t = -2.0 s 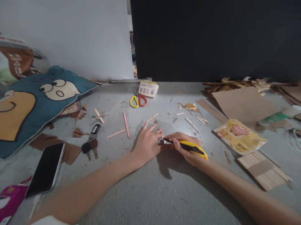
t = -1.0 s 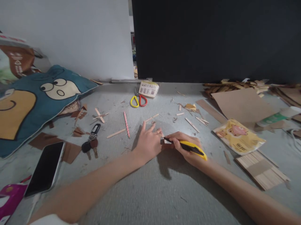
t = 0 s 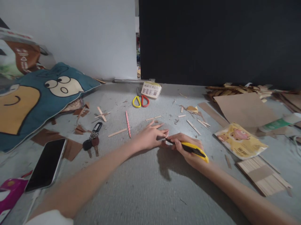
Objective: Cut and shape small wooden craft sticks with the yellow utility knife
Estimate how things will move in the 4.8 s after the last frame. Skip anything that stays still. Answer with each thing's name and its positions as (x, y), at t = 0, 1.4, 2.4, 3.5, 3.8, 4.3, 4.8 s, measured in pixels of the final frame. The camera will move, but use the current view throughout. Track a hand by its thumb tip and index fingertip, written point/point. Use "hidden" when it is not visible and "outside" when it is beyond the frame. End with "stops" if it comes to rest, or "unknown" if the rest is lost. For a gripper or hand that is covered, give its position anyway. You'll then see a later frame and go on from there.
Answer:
yellow utility knife: (188, 147) (191, 143) (193, 149) (191, 146) (192, 139) (193, 143) (191, 148)
left hand: (167, 145)/(171, 139) (169, 145)/(173, 130) (169, 149)/(168, 141) stops
right hand: (174, 140)/(170, 143) (175, 139)/(171, 142) (178, 141)/(178, 146) (177, 137)/(177, 143) (178, 131)/(181, 139) (180, 134)/(179, 139) (177, 140)/(176, 145)

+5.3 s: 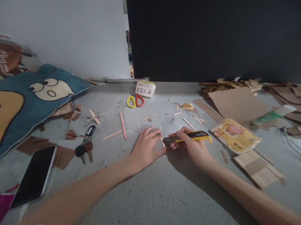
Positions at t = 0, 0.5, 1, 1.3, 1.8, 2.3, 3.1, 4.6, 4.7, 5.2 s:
yellow utility knife: (188, 136) (194, 137) (190, 145) (184, 149) (171, 148) (170, 146) (175, 148) (177, 154) (177, 158) (182, 158)
small wooden craft stick: (162, 142) (161, 142) (156, 142) (160, 142) (155, 142) (156, 143) (160, 141) (166, 133) (162, 129) (158, 125)
left hand: (167, 149)/(165, 139) (167, 149)/(165, 135) (153, 134)/(155, 133) (152, 141)/(151, 142) (152, 141)/(149, 142) (153, 141)/(150, 142) (158, 141)/(159, 148) (163, 140)/(163, 141) (162, 137)/(161, 138) (159, 133)/(157, 131)
right hand: (175, 131)/(178, 138) (181, 128)/(179, 132) (180, 134)/(174, 135) (173, 142)/(168, 141) (164, 143)/(158, 142) (167, 143)/(161, 143) (167, 142)/(163, 143) (166, 142)/(166, 145) (166, 146)/(165, 148) (168, 146)/(166, 147)

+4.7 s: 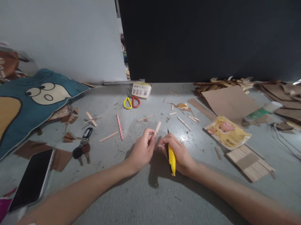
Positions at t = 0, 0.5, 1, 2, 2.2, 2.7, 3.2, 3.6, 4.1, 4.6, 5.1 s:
yellow utility knife: (172, 156) (176, 156) (178, 147) (179, 144) (182, 143) (186, 146) (187, 145) (185, 144) (184, 145) stops
small wooden craft stick: (157, 129) (152, 125) (163, 133) (163, 136) (163, 137) (156, 142) (158, 138) stops
left hand: (157, 136)/(156, 137) (154, 133)/(152, 131) (162, 141)/(162, 138) (162, 142)/(163, 134) (162, 140)/(162, 141) (152, 138)/(155, 136) (161, 156)/(165, 144) (159, 154)/(167, 144) (160, 155)/(166, 145) (161, 157)/(166, 143) (161, 155)/(165, 142)
right hand: (161, 145)/(160, 147) (163, 145)/(161, 147) (164, 139)/(167, 132) (162, 137)/(164, 133) (169, 133)/(166, 131) (175, 141)/(169, 138) (171, 138)/(168, 139) (170, 138)/(169, 141) (169, 138)/(168, 141) (168, 139)/(166, 141) (170, 141)/(167, 144)

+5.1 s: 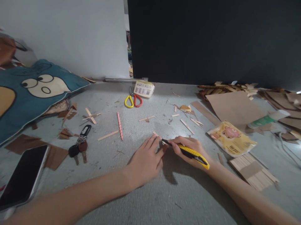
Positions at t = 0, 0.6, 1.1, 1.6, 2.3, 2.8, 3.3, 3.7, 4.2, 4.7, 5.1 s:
yellow utility knife: (187, 151) (188, 153) (188, 151) (187, 147) (187, 149) (188, 144) (191, 136) (190, 148) (187, 151) (188, 140) (189, 136)
left hand: (162, 158)/(166, 145) (162, 158)/(165, 143) (161, 158)/(166, 145) (162, 158)/(166, 145) (162, 156)/(163, 140) (162, 155)/(162, 141) (161, 154)/(162, 141) (161, 153)/(162, 140) (160, 153)/(162, 141) stops
right hand: (173, 144)/(169, 147) (175, 144)/(170, 145) (174, 144)/(169, 145) (173, 137)/(175, 146) (173, 139)/(174, 147) (174, 135)/(175, 142) (178, 131)/(178, 136) (175, 139)/(175, 144) (173, 143)/(171, 147) (174, 133)/(176, 141) (176, 131)/(176, 136)

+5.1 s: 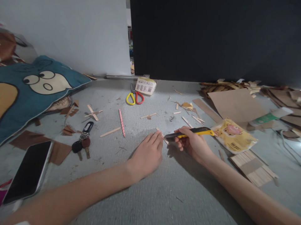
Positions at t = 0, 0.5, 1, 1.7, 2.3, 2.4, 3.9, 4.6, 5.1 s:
yellow utility knife: (190, 133) (190, 144) (190, 135) (191, 139) (189, 147) (188, 148) (195, 139) (183, 137) (183, 137)
left hand: (160, 149)/(163, 138) (161, 150)/(163, 138) (159, 149)/(164, 137) (160, 149)/(163, 138) (160, 150)/(163, 138) (160, 151)/(163, 138) (160, 137)/(160, 139) (164, 136)/(165, 143) (165, 133)/(164, 141)
right hand: (177, 128)/(177, 133) (175, 135)/(176, 141) (176, 129)/(177, 136) (177, 131)/(178, 138) (173, 138)/(174, 143) (173, 138)/(173, 143) (184, 130)/(180, 128) (166, 141)/(177, 135) (169, 135)/(177, 133)

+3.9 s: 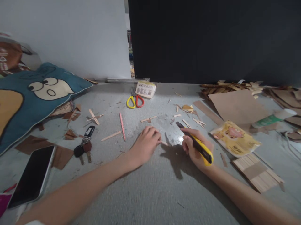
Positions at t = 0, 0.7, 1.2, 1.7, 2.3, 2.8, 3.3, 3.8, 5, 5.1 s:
yellow utility knife: (195, 143) (184, 141) (183, 141) (183, 141) (187, 157) (173, 157) (175, 162) (184, 160) stops
small wooden craft stick: (163, 142) (166, 141) (166, 141) (165, 142) (158, 127) (159, 132) (163, 134) (162, 133) stops
left hand: (161, 141)/(160, 142) (164, 140)/(166, 147) (165, 137)/(164, 145) (165, 138)/(166, 145) (156, 128)/(158, 131) (160, 133)/(160, 136) (162, 137)/(162, 139) stops
right hand: (184, 134)/(181, 131) (167, 145)/(178, 138) (169, 139)/(177, 137) (169, 139)/(178, 137) (177, 154)/(175, 145) (175, 155)/(160, 154) (171, 161)/(162, 159) (175, 156)/(166, 147) stops

